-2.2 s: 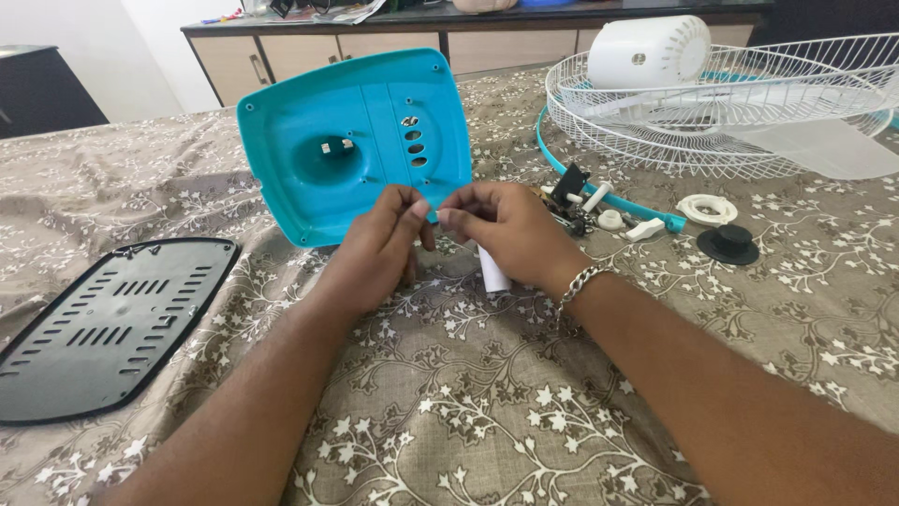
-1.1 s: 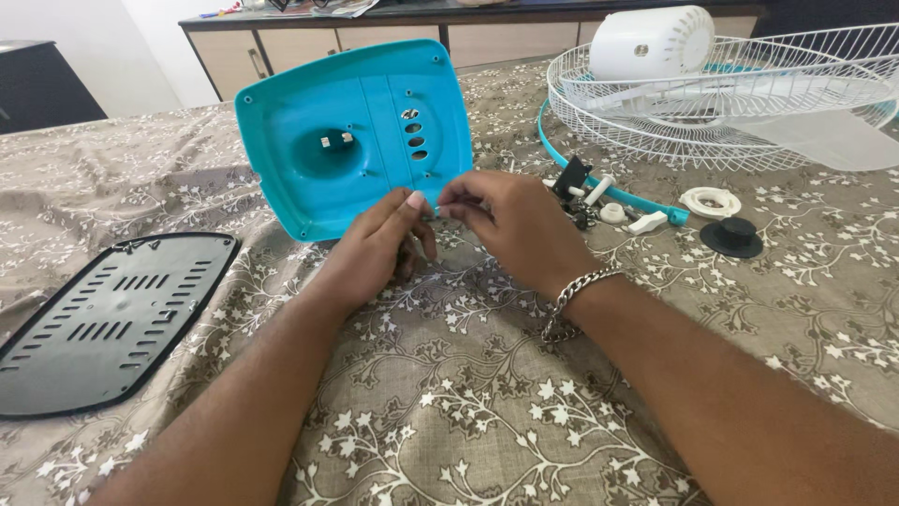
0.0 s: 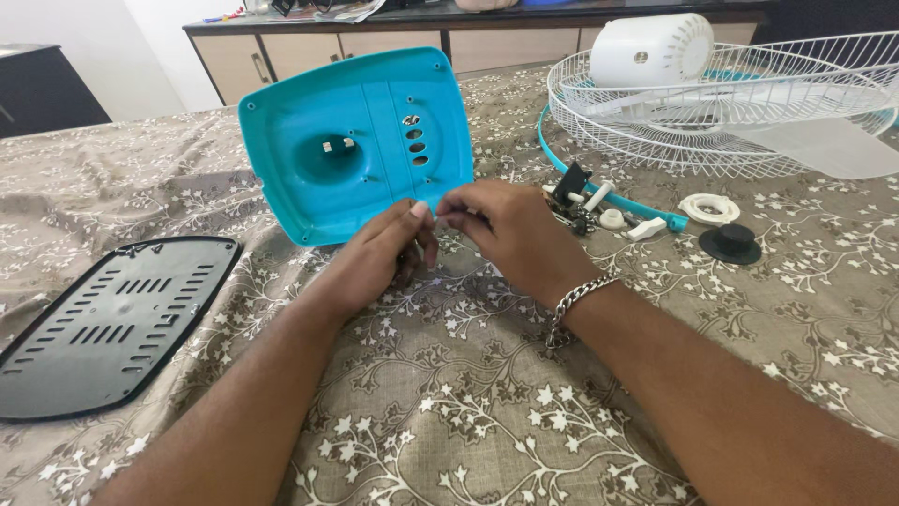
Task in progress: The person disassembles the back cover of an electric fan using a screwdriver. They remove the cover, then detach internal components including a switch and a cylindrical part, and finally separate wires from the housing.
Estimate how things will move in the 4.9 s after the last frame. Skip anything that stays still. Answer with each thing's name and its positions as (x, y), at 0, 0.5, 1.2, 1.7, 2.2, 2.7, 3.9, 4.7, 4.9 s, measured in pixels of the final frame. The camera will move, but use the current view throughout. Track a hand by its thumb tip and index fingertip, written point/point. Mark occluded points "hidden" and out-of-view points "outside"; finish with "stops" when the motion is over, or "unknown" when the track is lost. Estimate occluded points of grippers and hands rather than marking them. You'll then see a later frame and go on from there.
left hand: (416, 205)/(431, 234) (426, 208)/(427, 218) (424, 214)/(433, 235) (422, 209)/(430, 226) (425, 214)/(430, 229) (419, 206)/(431, 232) (428, 224)/(440, 231) (427, 219)/(442, 224) (420, 215)/(435, 214)
right hand: (451, 220)/(446, 208) (440, 215)/(438, 225) (452, 222)/(445, 212) (442, 221)/(439, 224) (443, 227)/(446, 221) (450, 227)/(449, 214) (422, 292)/(413, 285) (418, 304)/(409, 303) (401, 274)/(415, 261)

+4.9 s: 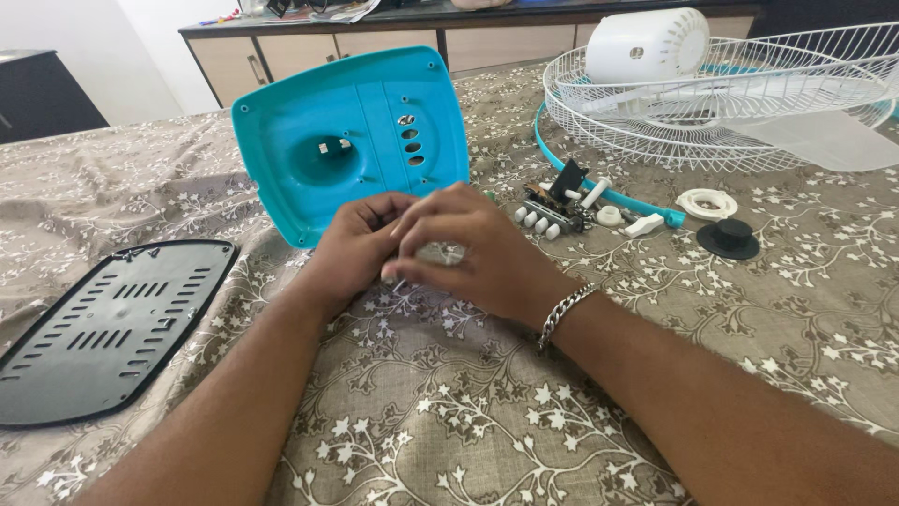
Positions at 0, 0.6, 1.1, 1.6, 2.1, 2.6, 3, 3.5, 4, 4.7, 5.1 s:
white cylindrical capacitor with wires: hidden (468, 269) (479, 264) hidden hidden hidden hidden (493, 259) hidden hidden hidden
left hand: (417, 216)/(433, 216) (413, 211)/(419, 209) (414, 207)/(414, 208) (398, 189)/(408, 193) (412, 205)/(424, 229) (408, 202)/(416, 211) (404, 202)/(416, 234) (420, 216)/(423, 222) (408, 206)/(425, 236) (396, 195)/(414, 210) (409, 207)/(423, 236)
right hand: (398, 276)/(412, 262) (428, 230)/(423, 202) (432, 208)/(430, 215) (440, 193)/(443, 190) (438, 231)/(442, 219) (433, 215)/(435, 215) (440, 236)/(436, 223) (438, 226)/(433, 233) (447, 225)/(444, 216) (438, 221)/(442, 211) (448, 222)/(440, 213)

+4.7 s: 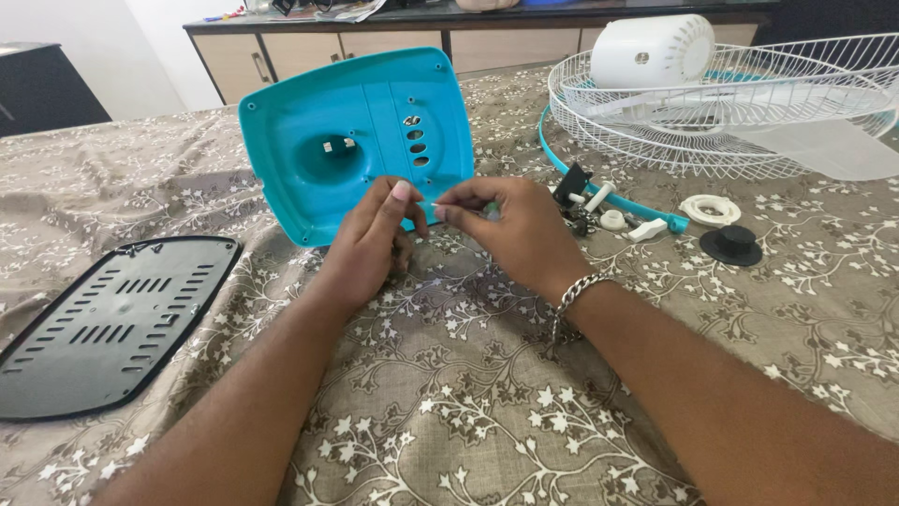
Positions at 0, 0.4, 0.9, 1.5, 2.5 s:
left hand: (401, 192)/(418, 208) (414, 205)/(426, 234) (427, 208)/(426, 211) (424, 211)/(429, 229) (420, 206)/(430, 234)

